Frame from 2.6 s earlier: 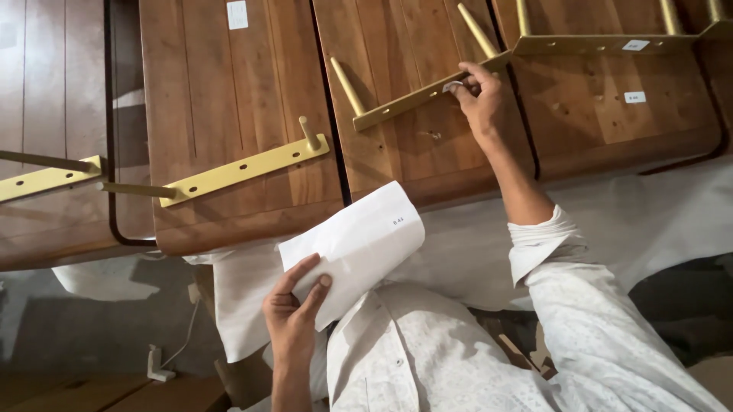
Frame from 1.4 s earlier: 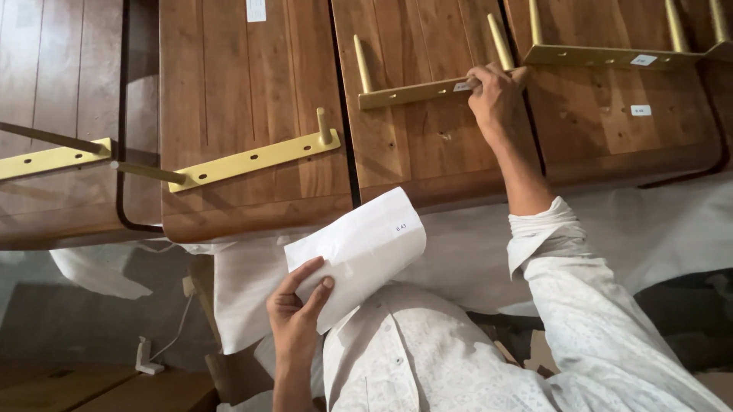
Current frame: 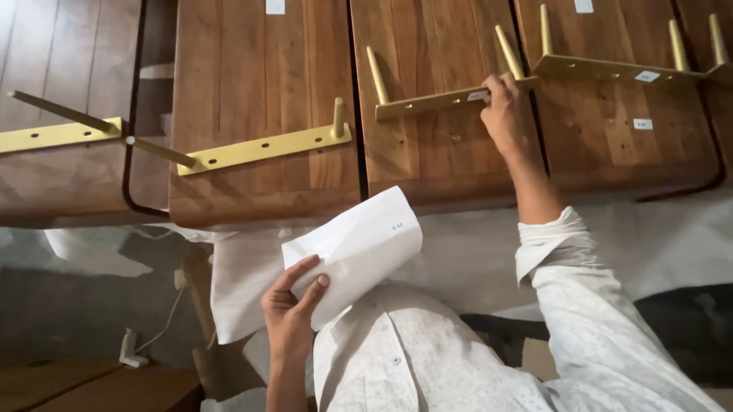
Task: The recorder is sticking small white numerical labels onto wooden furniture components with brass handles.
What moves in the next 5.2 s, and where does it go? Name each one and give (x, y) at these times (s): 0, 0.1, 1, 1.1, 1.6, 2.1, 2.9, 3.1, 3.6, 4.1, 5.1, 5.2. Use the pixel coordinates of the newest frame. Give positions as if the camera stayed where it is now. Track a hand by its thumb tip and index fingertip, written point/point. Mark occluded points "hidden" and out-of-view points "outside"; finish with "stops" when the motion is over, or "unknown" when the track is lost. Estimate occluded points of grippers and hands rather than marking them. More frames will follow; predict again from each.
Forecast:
white label backing sheet: (353, 250) (352, 250) (369, 223) (372, 226) (382, 231) (364, 241) (366, 239) (364, 244) (382, 248) (392, 261) (328, 293) (325, 258)
brass two-pronged bracket: (454, 98) (450, 98) (522, 101) stops
brass two-pronged bracket: (265, 148) (265, 148) (265, 148) (265, 148) (265, 148) (265, 148) (265, 148) (265, 148) (265, 148) (265, 148) (354, 113) (379, 82)
small white number label: (478, 95) (474, 95) (509, 95) (509, 95) (509, 95) (509, 95) (509, 95) (509, 95) (509, 95) (509, 95) hidden hidden
small white number label: (397, 227) (397, 226) (433, 214) (452, 221) (469, 227) (498, 138) (514, 122) (542, 135) stops
left hand: (327, 280)/(318, 259) (327, 279)/(319, 258) (348, 258)/(341, 237) (351, 258)/(345, 236) (358, 259)/(353, 238) (339, 268)/(331, 249) (340, 268)/(333, 249) (336, 270)/(330, 252) (351, 277)/(346, 257) (363, 293)/(357, 274) (293, 317)/(291, 294) (292, 305)/(289, 282)
right hand: (488, 99)/(484, 90) (480, 98)/(482, 90) (438, 220)/(433, 191) (438, 222)/(432, 198) (451, 223)/(453, 212) (497, 127)/(500, 116) (526, 119)/(529, 128) (555, 131)/(553, 136) (562, 131)/(559, 137) (434, 137)/(446, 122) (443, 54)/(456, 53) (473, 79)/(495, 70)

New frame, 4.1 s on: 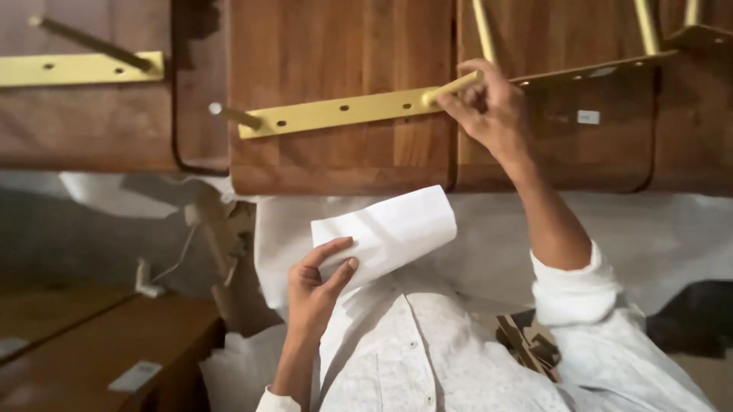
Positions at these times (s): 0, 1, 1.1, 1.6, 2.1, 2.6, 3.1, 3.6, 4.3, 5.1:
white label backing sheet: (385, 233) (316, 261) (314, 225) (310, 196) (285, 186) (301, 188) (318, 198) (293, 208) (387, 190) (368, 197)
brass two-pronged bracket: (344, 111) (352, 65) (450, 49) stops
left hand: (352, 264)/(348, 243) (278, 283)/(277, 259) (277, 271)/(275, 247) (247, 224)/(246, 201) (209, 195)/(223, 170) (238, 193)/(252, 172) (252, 204)/(257, 180) (230, 225)/(231, 203) (329, 161)/(334, 137) (313, 158)/(323, 150)
right hand: (444, 103)/(458, 87) (464, 8)/(478, 8) (494, 40)/(519, 32) (447, 93)/(478, 68) (396, 122)/(408, 90) (422, 244)/(428, 222) (501, 103)/(543, 82) (417, 155)/(430, 121) (440, 248)/(472, 185) (421, 260)/(424, 240)

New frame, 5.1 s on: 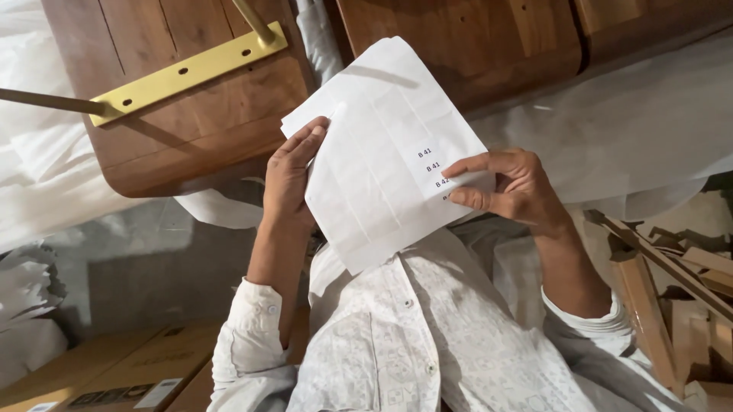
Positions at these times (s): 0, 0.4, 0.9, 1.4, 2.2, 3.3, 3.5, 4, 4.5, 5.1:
white label backing sheet: (384, 152) (384, 148) (359, 167) (350, 179) (370, 192) (385, 197) (386, 199) (392, 192) (375, 168) (357, 164)
small white number label: (449, 197) (444, 192) (484, 47) (469, 24) stops
small white number label: (442, 182) (443, 181) (409, 186) (393, 196) (415, 224) (449, 244) (448, 242) (461, 239) (453, 210) (444, 205)
small white number label: (433, 167) (433, 167) (398, 178) (384, 189) (405, 212) (437, 229) (437, 228) (450, 223) (439, 196) (434, 192)
left hand: (317, 129)/(325, 120) (318, 130)/(325, 122) (285, 175)/(290, 165) (283, 192)/(287, 182) (302, 195)/(302, 184) (323, 198)/(327, 187) (325, 199)/(329, 189) (334, 199)/(338, 187) (317, 180)/(319, 168) (311, 168)/(309, 151)
right hand: (456, 201)/(453, 179) (464, 202)/(462, 188) (497, 50)/(501, 34) (484, 26)/(492, 14) (514, 16)/(516, 31) (515, 2)/(512, 15) outside/(514, 11) (525, 9)/(530, 30) (487, 142)/(471, 106) (458, 212)/(444, 185)

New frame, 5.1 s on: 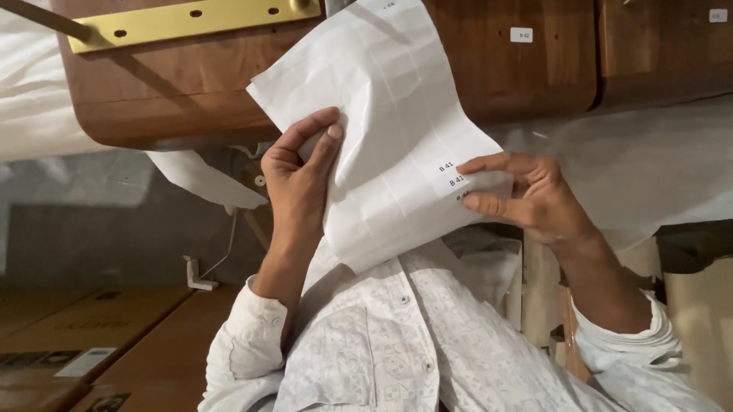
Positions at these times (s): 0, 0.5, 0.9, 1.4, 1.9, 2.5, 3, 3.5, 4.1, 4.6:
white label backing sheet: (384, 137) (386, 148) (369, 157) (356, 163) (361, 165) (360, 167) (359, 168) (352, 169) (350, 170) (348, 164)
small white number label: (464, 196) (468, 193) (534, 4) outside outside outside outside outside outside outside
small white number label: (456, 181) (461, 176) (425, 159) (408, 164) (411, 168) (409, 174) (406, 176) (400, 178) (396, 176) hidden
left hand: (337, 130)/(336, 113) (334, 130)/(336, 118) (312, 141)/(311, 131) (300, 154)/(298, 143) (307, 154)/(305, 144) (310, 157)/(308, 147) (308, 162)/(306, 151) (303, 165)/(299, 154) (300, 169)/(296, 157) (297, 168)/(295, 157)
right hand: (472, 207)/(464, 177) (481, 198)/(482, 183) (539, 21)/(552, 8) outside outside outside outside outside outside outside

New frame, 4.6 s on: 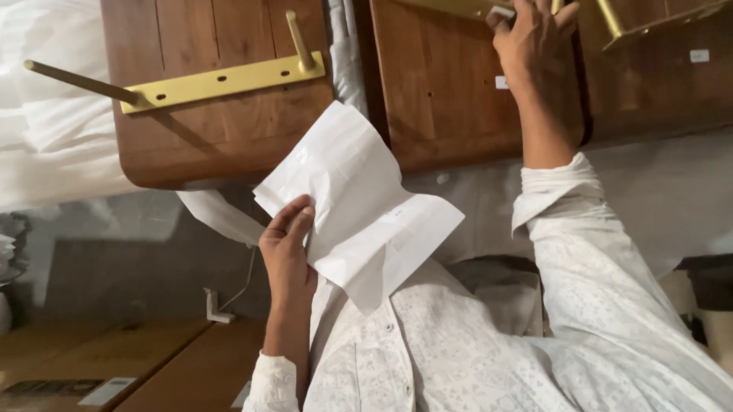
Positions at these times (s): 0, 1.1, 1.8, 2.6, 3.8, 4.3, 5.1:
white label backing sheet: (355, 206) (349, 211) (344, 217) (336, 219) (274, 260) (266, 267) (197, 247)
brass two-pronged bracket: (475, 7) (473, 9) (471, 15) (473, 11) (688, 43) stops
brass two-pronged bracket: (221, 81) (221, 81) (221, 81) (221, 81) (221, 81) (410, 47) (484, 44)
small white number label: (502, 13) (498, 17) (500, 25) (495, 21) outside stops
small white number label: hidden hidden hidden hidden (326, 254) (323, 256) (270, 245)
left hand: (309, 213)/(307, 202) (307, 217)/(305, 207) (305, 224)/(302, 212) (296, 229)/(293, 219) (220, 282)/(216, 268) (212, 287)/(210, 276) (169, 290)/(169, 274)
right hand: (489, 23)/(510, 16) (512, 28)/(515, 11) (515, 28)/(514, 29) (502, 27)/(510, 16) (365, 73)/(384, 29) outside (482, 122)/(519, 104)

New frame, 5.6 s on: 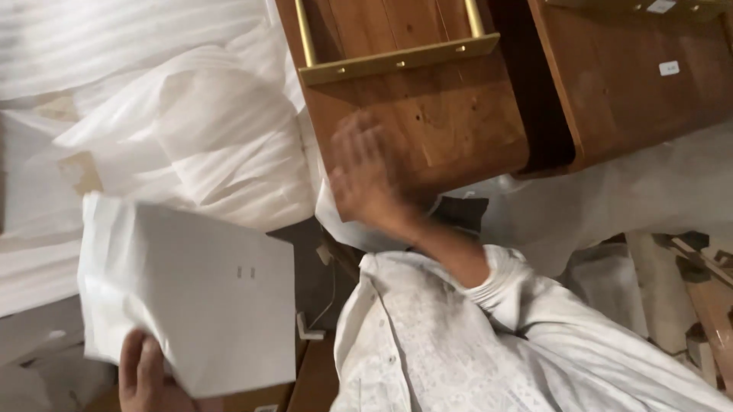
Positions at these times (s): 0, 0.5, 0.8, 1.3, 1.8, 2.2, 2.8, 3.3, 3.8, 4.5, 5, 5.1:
white label backing sheet: (189, 295) (184, 265) (187, 258) (241, 251) (300, 227) (334, 180) (339, 197) (300, 222) (282, 236) (287, 235) (284, 243) (284, 243)
brass two-pronged bracket: (399, 59) (399, 59) (399, 59) (399, 59) (399, 59) (399, 59) (399, 59) (399, 59) (399, 59) (396, 72) (379, 69) (379, 67)
small white number label: (253, 272) (261, 249) (272, 249) (310, 237) (380, 277) (406, 253) (400, 253) (440, 120) (422, 64) (425, 59) (418, 59) (417, 57)
left hand: (151, 337)/(143, 320) (152, 322)/(150, 308) (168, 320)/(161, 303) (204, 309)/(194, 294) (242, 263)/(242, 248) (290, 215)/(276, 172) (300, 220)/(287, 178) (248, 229)/(228, 198) (223, 250)/(203, 224) (229, 247)/(209, 222) (228, 256)/(209, 232) (228, 258)/(210, 234)
right hand: (347, 171)/(361, 125) (464, 279)/(454, 272) (469, 281)/(458, 272) (469, 272)/(456, 262) (398, 269)/(401, 166) (420, 242)/(423, 178) (408, 251)/(406, 230) (444, 138)/(453, 123) (426, 68)/(439, 35) (430, 58)/(441, 35) (407, 62)/(439, 54) (407, 61)/(437, 51)

